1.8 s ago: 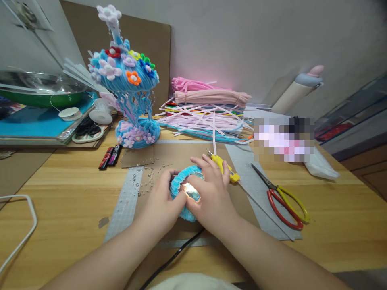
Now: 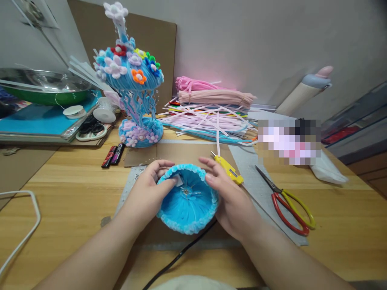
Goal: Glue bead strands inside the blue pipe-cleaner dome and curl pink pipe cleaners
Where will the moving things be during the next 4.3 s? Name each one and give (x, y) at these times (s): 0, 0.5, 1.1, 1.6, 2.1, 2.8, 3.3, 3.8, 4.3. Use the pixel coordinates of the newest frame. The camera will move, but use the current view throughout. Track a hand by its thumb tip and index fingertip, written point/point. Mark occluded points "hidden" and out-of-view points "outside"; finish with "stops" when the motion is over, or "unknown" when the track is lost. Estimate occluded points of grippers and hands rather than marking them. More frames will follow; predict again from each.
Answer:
blue pipe-cleaner dome: (187, 199) (189, 194) (177, 212) (182, 206) (182, 209) (184, 211) stops
small white LED battery box: (178, 180) (181, 179) (184, 194) (186, 191) (187, 195) (188, 199) (188, 199) (191, 194) (191, 195)
left hand: (181, 176)/(175, 166) (173, 165)/(174, 164) (178, 186)/(181, 171) (178, 185)/(180, 180) (179, 185)/(179, 187) (179, 188)/(177, 193) (180, 186)/(183, 186) (176, 188)/(181, 183) (174, 190)/(180, 189)
right hand: (206, 175)/(199, 161) (205, 170)/(193, 176) (198, 200)/(189, 180) (197, 191)/(189, 189) (192, 191)/(187, 193) (190, 193)/(187, 194) (191, 193)/(189, 195) (193, 218)/(196, 227) (193, 226)/(192, 227)

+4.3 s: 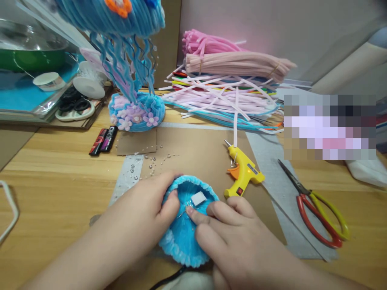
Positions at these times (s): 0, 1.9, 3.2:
blue pipe-cleaner dome: (187, 220) (198, 218) (196, 207)
yellow hot glue gun: (244, 170) (244, 170) (254, 172)
left hand: (177, 191)/(184, 187) (197, 208)/(203, 216) (186, 197)/(191, 190)
right hand: (201, 241)/(199, 240) (246, 191)/(235, 183) (246, 217)/(235, 174)

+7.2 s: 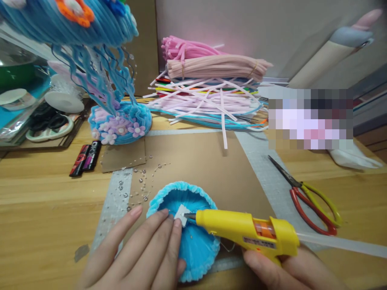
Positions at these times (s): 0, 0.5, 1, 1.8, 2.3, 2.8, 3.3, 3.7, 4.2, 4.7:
blue pipe-cleaner dome: (185, 231) (186, 231) (187, 231) (185, 233) (183, 238) (183, 237) (184, 238) (183, 238) (182, 237) (188, 219)
yellow hot glue gun: hidden hidden (310, 217) (245, 179) stops
small white LED battery box: (182, 214) (183, 214) (184, 213) (184, 218) (184, 216) (185, 214) (185, 212) (184, 211) (192, 204) (200, 197)

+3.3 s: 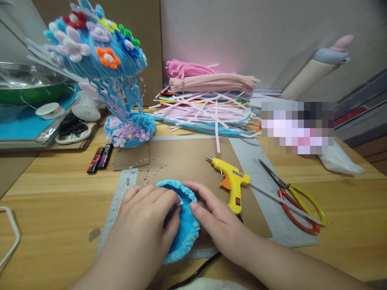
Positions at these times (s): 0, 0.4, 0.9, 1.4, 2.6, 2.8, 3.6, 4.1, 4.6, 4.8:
blue pipe-cleaner dome: (178, 221) (177, 220) (176, 221) (181, 205) (188, 208) (187, 212) (187, 213) (188, 208) (191, 204) (191, 204)
small white LED battery box: (180, 202) (179, 201) (185, 195) (191, 188) (198, 196) (199, 201) (198, 206) (199, 202) (197, 199) (197, 199)
left hand: (179, 208)/(178, 210) (178, 208)/(177, 212) (177, 208)/(186, 205) (169, 193)/(163, 164) (178, 199)/(176, 173) (172, 197)/(172, 172) (180, 198)/(178, 175) (178, 203)/(176, 172) (191, 221)/(182, 173) (191, 220)/(182, 173)
right hand: (190, 204)/(180, 187) (187, 206)/(181, 188) (187, 206)/(181, 189) (203, 193)/(197, 175) (193, 193)/(191, 183) (192, 198)/(189, 190) (195, 199)/(190, 206) (195, 197)/(192, 202) (197, 196)/(191, 197) (197, 196)/(188, 190)

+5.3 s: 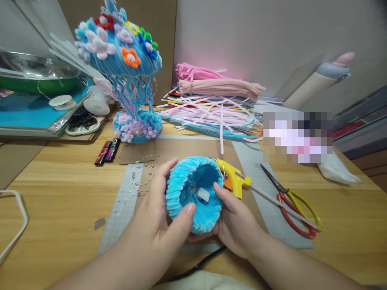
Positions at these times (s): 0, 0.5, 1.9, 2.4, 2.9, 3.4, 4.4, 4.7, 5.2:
blue pipe-cleaner dome: (195, 195) (198, 197) (193, 202) (190, 204) (192, 206) (216, 184) (185, 97) (190, 96) (192, 191)
small white LED battery box: (204, 194) (206, 193) (202, 201) (196, 204) (197, 205) hidden hidden hidden hidden
left hand: (190, 200)/(179, 162) (188, 197)/(173, 159) (184, 196)/(182, 167) (184, 196)/(187, 174) (189, 199)/(190, 175) (181, 189)/(179, 155) (205, 98)/(179, 61) (209, 63)/(190, 71) (179, 161)/(215, 196)
right hand: (210, 184)/(191, 186) (204, 189)/(200, 187) (199, 207)/(205, 170) (203, 206)/(199, 184) (200, 207)/(203, 209) (214, 191)/(197, 188) (236, 155)/(198, 154) (242, 163)/(202, 157) (194, 189)/(191, 176)

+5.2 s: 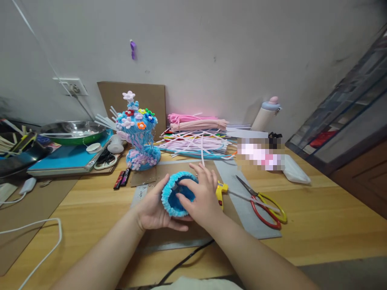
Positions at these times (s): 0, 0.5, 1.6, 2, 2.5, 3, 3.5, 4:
blue pipe-cleaner dome: (180, 194) (185, 199) (184, 198) (179, 175) (185, 188) (184, 184) (176, 193) (174, 201)
small white LED battery box: hidden hidden hidden hidden hidden hidden (185, 197) (179, 205)
left hand: (171, 176)/(194, 196) (177, 180)/(202, 200) (177, 181)/(199, 197) (184, 192)/(170, 160) (191, 218)/(173, 164) (190, 202)/(174, 169) (169, 183)/(171, 181) (162, 190)/(162, 192)
right hand: (180, 193)/(178, 185) (184, 195)/(183, 192) (183, 194)/(182, 190) (204, 169)/(184, 166) (205, 169)/(178, 170) (193, 187)/(188, 168) (184, 183)/(181, 177) (178, 202)/(176, 187)

